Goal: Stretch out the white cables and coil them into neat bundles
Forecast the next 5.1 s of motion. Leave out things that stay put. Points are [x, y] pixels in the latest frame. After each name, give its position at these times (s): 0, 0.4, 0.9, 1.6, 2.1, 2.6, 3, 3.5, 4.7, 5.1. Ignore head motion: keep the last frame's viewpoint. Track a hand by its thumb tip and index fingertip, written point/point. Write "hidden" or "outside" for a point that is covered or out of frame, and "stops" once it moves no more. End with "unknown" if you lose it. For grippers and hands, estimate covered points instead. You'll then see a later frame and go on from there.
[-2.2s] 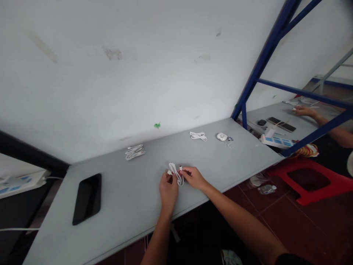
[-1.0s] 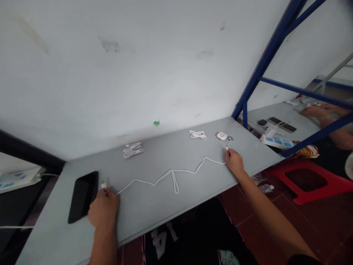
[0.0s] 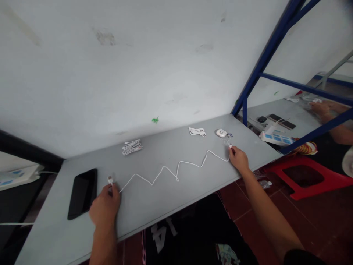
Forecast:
white charging cable: [175, 173] [175, 173] [176, 171] [175, 172] [176, 173] [173, 174] [178, 174] [176, 180] [182, 179] [182, 181]
left hand: [117, 186]/[112, 187] [120, 185]/[116, 186] [132, 186]/[128, 186] [131, 185]/[128, 186] [130, 186]/[128, 186] [147, 181]/[145, 180] [178, 179]/[172, 172] [169, 179]/[172, 177] [179, 185]/[179, 177] [178, 178]/[180, 184]
right hand: [229, 149]/[229, 150] [227, 150]/[227, 151] [218, 154]/[217, 154] [219, 153]/[217, 154] [219, 153]/[217, 154] [202, 161]/[200, 159] [185, 173]/[183, 164] [180, 179]/[180, 170] [178, 180]/[177, 183] [185, 175]/[187, 169]

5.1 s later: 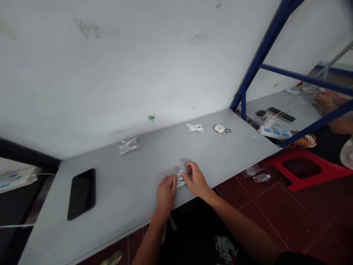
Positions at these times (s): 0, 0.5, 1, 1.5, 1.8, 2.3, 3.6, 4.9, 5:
white charging cable: [180, 179] [182, 176] [186, 176] [186, 173] [188, 175] [186, 175] [181, 168] stops
left hand: [176, 176]/[178, 181] [180, 170]/[182, 181] [184, 171]/[185, 184] [183, 175]/[184, 185] [186, 178]/[187, 185] [182, 177]/[182, 173] [177, 170]/[180, 177] [180, 174]/[181, 168] [179, 174]/[181, 169]
right hand: [183, 173]/[185, 166] [183, 168]/[181, 173] [184, 164]/[186, 177] [218, 140]/[220, 140] [224, 139]/[223, 140] [186, 174]/[184, 175] [179, 172]/[180, 177] [177, 168]/[180, 173] [177, 169]/[180, 173]

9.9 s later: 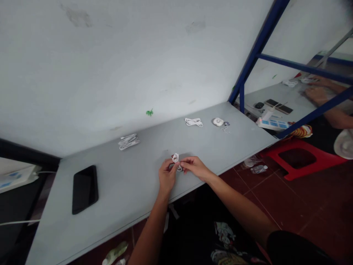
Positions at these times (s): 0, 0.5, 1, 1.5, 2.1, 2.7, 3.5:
right hand: [180, 164]/[179, 165] [181, 166]/[177, 168] [179, 163]/[180, 164] [182, 166]/[177, 167] [180, 165]/[181, 167] [183, 167]/[180, 166] [188, 164]/[184, 159]

